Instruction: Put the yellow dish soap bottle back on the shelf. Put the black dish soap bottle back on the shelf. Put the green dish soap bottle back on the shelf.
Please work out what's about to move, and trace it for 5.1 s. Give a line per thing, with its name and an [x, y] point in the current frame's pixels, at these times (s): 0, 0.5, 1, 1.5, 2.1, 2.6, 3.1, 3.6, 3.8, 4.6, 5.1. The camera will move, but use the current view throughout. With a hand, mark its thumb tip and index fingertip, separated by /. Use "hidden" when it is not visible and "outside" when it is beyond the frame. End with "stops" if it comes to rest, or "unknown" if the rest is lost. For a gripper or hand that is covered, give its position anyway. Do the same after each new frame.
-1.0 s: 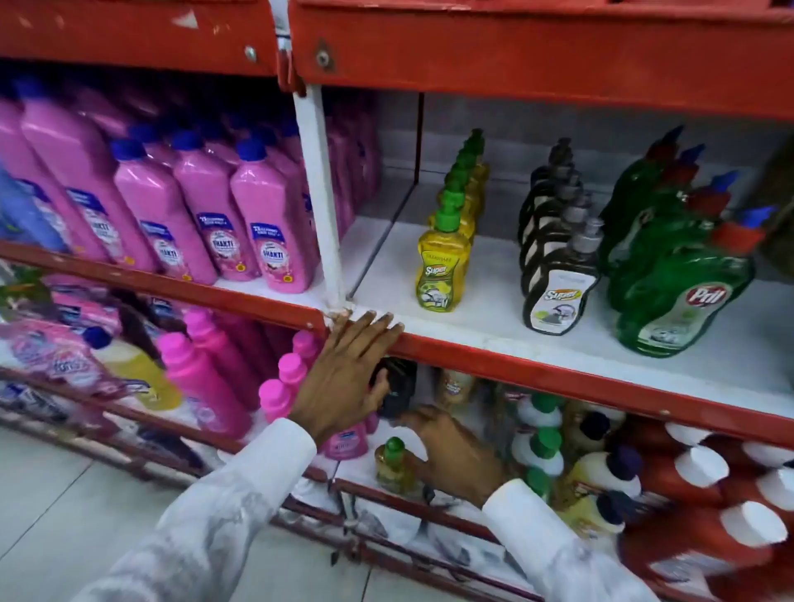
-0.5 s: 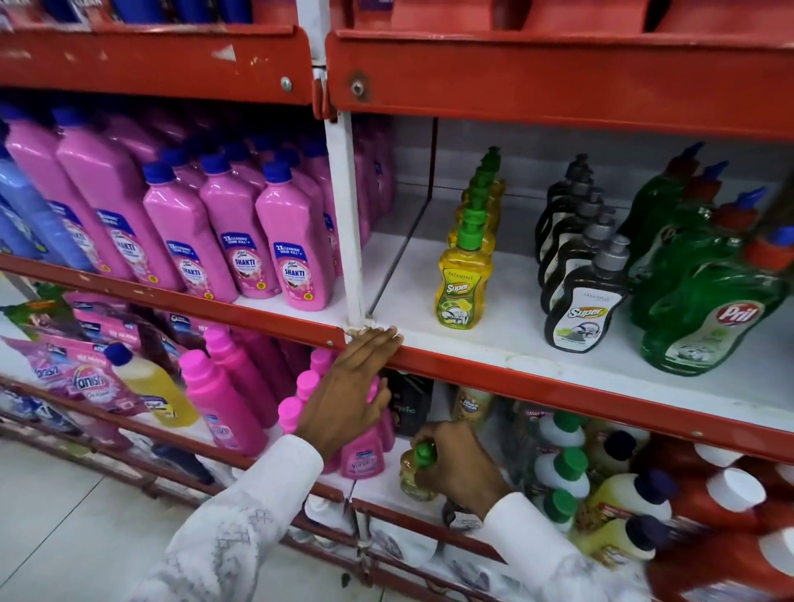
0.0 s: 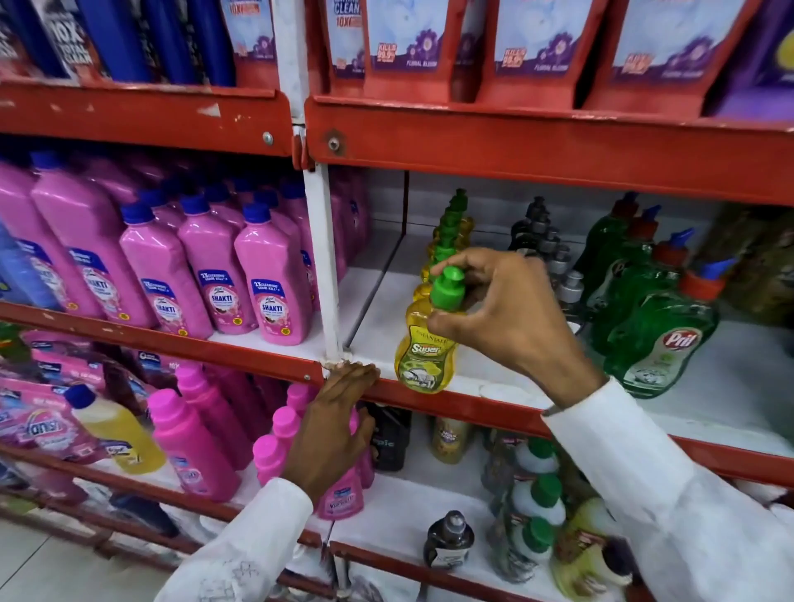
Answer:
black dish soap bottle with grey cap: [448, 544] [448, 544] [448, 544] [453, 543] [587, 376] [556, 361] stops
green Pril dish soap bottle: hidden hidden outside outside outside outside outside outside outside [694, 372] [679, 372]
left hand: [364, 414]/[376, 370] [378, 426]/[380, 374] [452, 431]/[470, 392] [458, 430]/[472, 394] [475, 418]/[475, 404] [478, 429]/[481, 399] [589, 458]/[595, 422] [610, 461]/[602, 422] [603, 461]/[594, 422] [598, 460]/[594, 422] [661, 411]/[632, 370]
right hand: [432, 322]/[433, 278] [426, 324]/[425, 276] [474, 504]/[470, 479] [455, 540]/[451, 521] [596, 346]/[611, 307] [558, 331]/[574, 300] [721, 387]/[743, 372] outside outside [646, 388]/[727, 367] [695, 416]/[695, 385]

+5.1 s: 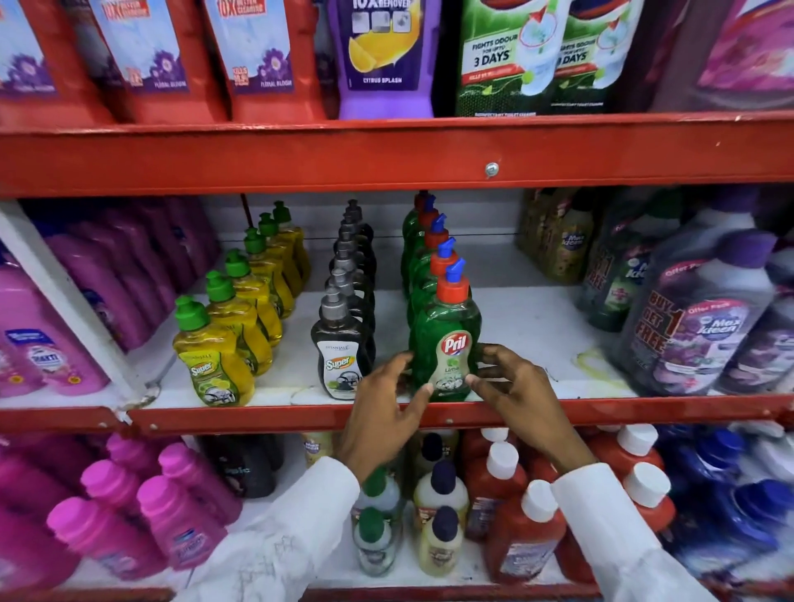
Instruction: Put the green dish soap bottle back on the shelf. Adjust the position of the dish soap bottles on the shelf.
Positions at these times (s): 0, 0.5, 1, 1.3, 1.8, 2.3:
left hand: [433, 382]/[415, 349] [427, 379]/[421, 347] [316, 373]/[308, 345] [335, 387]/[325, 361] [315, 392]/[310, 360] [206, 390]/[199, 359]
right hand: [468, 380]/[469, 352] [467, 382]/[474, 355] [370, 385]/[370, 353] [365, 381]/[367, 357] [369, 381]/[373, 358] [232, 389]/[239, 352]

